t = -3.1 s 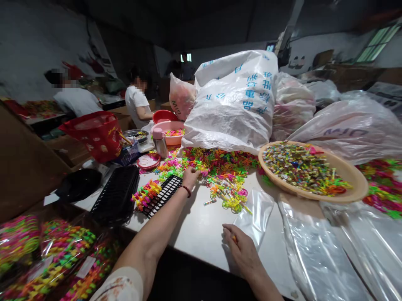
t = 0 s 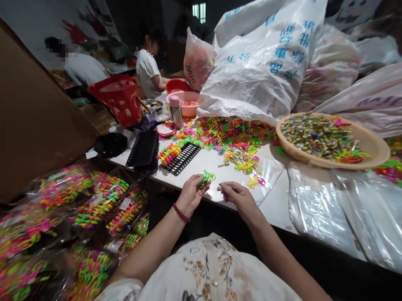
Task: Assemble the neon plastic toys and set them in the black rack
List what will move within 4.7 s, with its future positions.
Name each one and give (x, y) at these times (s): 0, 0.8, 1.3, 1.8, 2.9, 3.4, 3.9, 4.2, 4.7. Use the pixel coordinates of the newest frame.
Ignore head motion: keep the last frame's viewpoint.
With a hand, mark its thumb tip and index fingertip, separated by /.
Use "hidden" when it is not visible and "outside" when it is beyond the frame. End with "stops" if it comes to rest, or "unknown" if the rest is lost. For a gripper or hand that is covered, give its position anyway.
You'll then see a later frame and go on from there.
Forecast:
green plastic ring toy: (207, 178) (212, 185) (212, 185) (219, 184) hidden hidden hidden hidden hidden
pink and blue plastic ring toy: hidden hidden hidden hidden hidden hidden (222, 172) (218, 174) (214, 175)
left hand: (205, 176)/(202, 177) (212, 179)/(210, 185) (211, 179)/(208, 186) (215, 174)/(216, 182) (230, 152)/(229, 145) (223, 150)/(220, 144) (217, 164)/(220, 170) (217, 166)/(214, 172) (213, 167)/(212, 172)

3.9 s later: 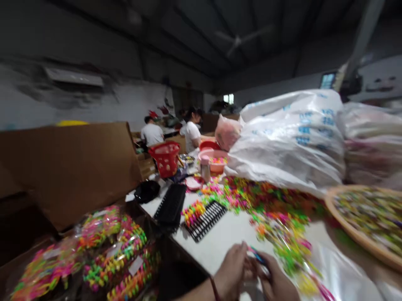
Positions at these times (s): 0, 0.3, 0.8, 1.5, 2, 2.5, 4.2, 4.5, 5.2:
pink and blue plastic ring toy: (254, 255) (247, 257) (243, 256) (248, 263) (251, 268) (255, 267) hidden hidden (340, 290)
green and red plastic ring toy: hidden hidden hidden hidden hidden hidden (236, 226) (231, 233) (236, 252)
bunch of gold pegs: hidden hidden hidden hidden hidden hidden hidden (267, 227) (274, 266)
left hand: (246, 240)/(250, 249) (245, 243)/(242, 251) (241, 243)/(240, 250) (245, 248)/(244, 255) (248, 253)/(247, 260) (250, 244)/(251, 256) (244, 234)/(236, 228) (235, 230)/(231, 229) (238, 236)/(235, 240)
right hand: (260, 275)/(250, 253) (250, 288)/(235, 263) (250, 266)/(246, 261) (251, 273)/(248, 269) (254, 273)/(253, 272) (266, 273)/(261, 270) (262, 229)/(258, 227) (256, 226)/(258, 225) (262, 260)/(265, 263)

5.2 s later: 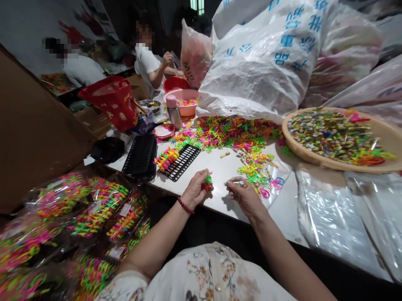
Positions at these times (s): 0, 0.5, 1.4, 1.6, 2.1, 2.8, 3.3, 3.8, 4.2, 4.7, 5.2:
green and red plastic ring toy: (208, 181) (207, 177) (216, 186) (208, 181) (215, 184) (219, 188) (222, 187) (258, 178) hidden hidden hidden
green and orange plastic ring toy: hidden hidden hidden hidden hidden hidden hidden hidden (215, 159) (224, 181) (228, 187)
bunch of gold pegs: (237, 183) (234, 188) (231, 194) (232, 193) (234, 192) (236, 195) (233, 199) (263, 186) (246, 193) (241, 183) (238, 187)
left hand: (210, 170)/(208, 173) (211, 172)/(211, 177) (215, 177)/(220, 185) (214, 176)/(212, 180) (215, 177)/(218, 184) (219, 180)/(225, 183) (219, 177)/(223, 187) (219, 152)/(215, 148) (217, 156)/(216, 157) (225, 181)/(223, 180) (230, 180)/(226, 185)
right hand: (229, 182)/(231, 182) (225, 186)/(225, 185) (220, 190)/(219, 187) (222, 189)/(222, 187) (224, 188)/(224, 187) (224, 191)/(224, 188) (225, 194)/(221, 191) (253, 177)/(252, 172) (237, 187)/(235, 187) (234, 180)/(231, 179) (227, 191)/(225, 189)

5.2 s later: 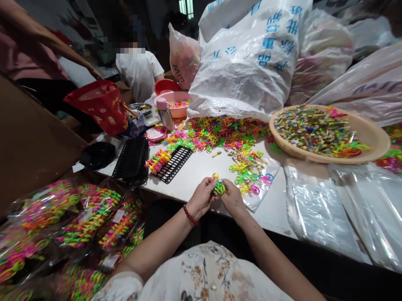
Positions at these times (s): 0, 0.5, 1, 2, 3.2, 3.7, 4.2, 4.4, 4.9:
green and orange plastic ring toy: (219, 186) (210, 183) (211, 185) (214, 189) hidden hidden hidden hidden hidden
neon green plastic ring toy: hidden hidden hidden hidden hidden hidden (194, 168) (193, 170) (198, 185)
small gold peg with white tip: (216, 154) (216, 154) (216, 154) (216, 154) (216, 154) (216, 154) (213, 158) (212, 159) (214, 188)
bunch of gold pegs: (228, 184) (225, 189) (223, 193) (225, 194) hidden hidden hidden hidden hidden
left hand: (219, 179)/(217, 183) (210, 174)/(206, 177) (210, 174)/(208, 179) (212, 178)/(211, 184) (218, 147)/(219, 144) (200, 152)/(196, 152) (193, 166)/(193, 166) (196, 169)/(194, 171) (200, 181)/(199, 176)
right hand: (218, 189)/(216, 187) (217, 184)/(214, 186) (215, 189)/(212, 187) (216, 190)/(215, 190) (232, 163)/(228, 159) unknown

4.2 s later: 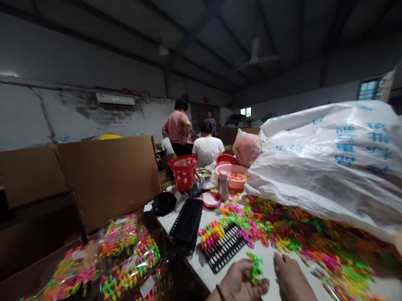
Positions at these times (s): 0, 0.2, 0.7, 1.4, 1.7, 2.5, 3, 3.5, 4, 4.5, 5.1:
neon green plastic ring toy: (255, 268) (254, 271) outside outside outside outside outside hidden hidden hidden hidden
green and yellow plastic ring toy: hidden hidden hidden hidden hidden hidden hidden hidden (264, 254) (273, 259) outside
small gold peg with white tip: (283, 264) (281, 265) outside outside outside outside hidden hidden hidden hidden hidden
left hand: (254, 263)/(252, 262) (259, 272)/(254, 272) (268, 298)/(262, 286) (275, 299)/outside outside outside (280, 273)/(282, 278) (273, 245)/(274, 244) (269, 252)/(263, 251) (275, 261)/(268, 256) outside
right hand: (285, 272)/(273, 256) (286, 275)/(277, 263) outside outside outside outside outside outside outside outside outside

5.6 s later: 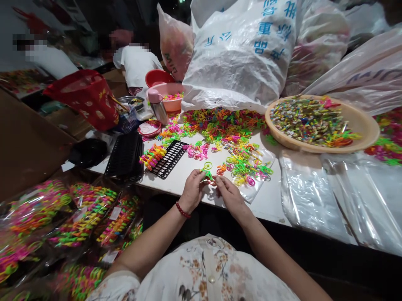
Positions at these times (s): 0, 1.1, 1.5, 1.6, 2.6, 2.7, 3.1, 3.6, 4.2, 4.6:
green and yellow plastic ring toy: (208, 172) (211, 182) (211, 182) (211, 182) (242, 165) hidden hidden hidden hidden hidden
pink plastic ring toy: (197, 153) (197, 153) (197, 153) (197, 153) (197, 153) (200, 146) (196, 159) (184, 166) (199, 172) (203, 173)
bunch of gold pegs: hidden hidden hidden hidden hidden hidden (226, 146) (221, 143) (219, 177) (221, 181)
left hand: (207, 172)/(204, 175) (209, 174)/(207, 181) (208, 173)/(207, 181) (208, 174)/(207, 182) (209, 158)/(206, 154) (208, 157)/(205, 155) (200, 156)/(198, 158) (194, 160)/(194, 165) (204, 164)/(205, 173) (207, 166)/(206, 175)
right hand: (218, 178)/(213, 178) (215, 182)/(215, 183) (216, 183)/(217, 182) (216, 183)/(217, 183) (245, 159)/(242, 158) (237, 155)/(236, 157) (229, 150)/(228, 146) (219, 148)/(217, 145) (210, 178)/(209, 180) (213, 181)/(211, 180)

